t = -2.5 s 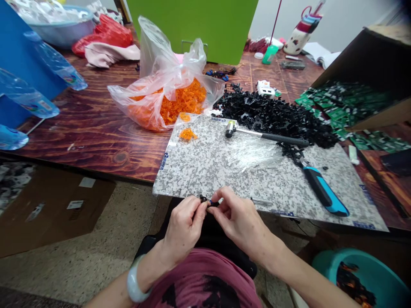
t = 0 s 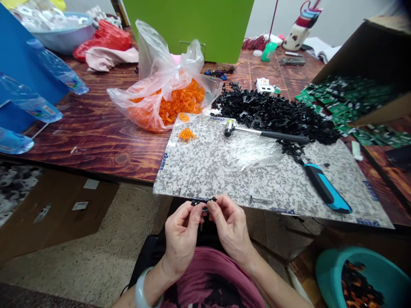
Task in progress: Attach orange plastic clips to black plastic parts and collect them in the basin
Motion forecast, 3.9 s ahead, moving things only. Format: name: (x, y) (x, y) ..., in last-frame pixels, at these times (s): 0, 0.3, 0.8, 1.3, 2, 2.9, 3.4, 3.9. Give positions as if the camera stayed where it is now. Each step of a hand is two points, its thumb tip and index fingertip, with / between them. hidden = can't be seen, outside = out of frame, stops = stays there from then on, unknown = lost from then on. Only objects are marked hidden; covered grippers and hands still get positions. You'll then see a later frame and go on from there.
black plastic part: (204, 204) (204, 204) (202, 197) (204, 194) (189, 180) (175, 179) stops
orange plastic clip: (183, 117) (183, 117) (183, 117) (183, 117) (183, 117) (196, 141) (190, 171) (190, 171)
orange plastic clip: (185, 118) (185, 118) (185, 118) (185, 118) (185, 118) (201, 142) (205, 169) (204, 167)
left hand: (201, 207)/(204, 219) (200, 202)/(205, 211) (187, 194)/(201, 196) (200, 198)/(208, 208) (182, 182)/(190, 193) (170, 185)/(181, 191) (166, 183)/(174, 190) (170, 182)/(178, 187)
right hand: (209, 203)/(209, 214) (211, 199)/(211, 212) (214, 196)/(210, 199) (213, 189)/(209, 189) (190, 130)/(193, 137) (195, 145)/(195, 142) (212, 162)/(211, 160) (204, 166)/(206, 164)

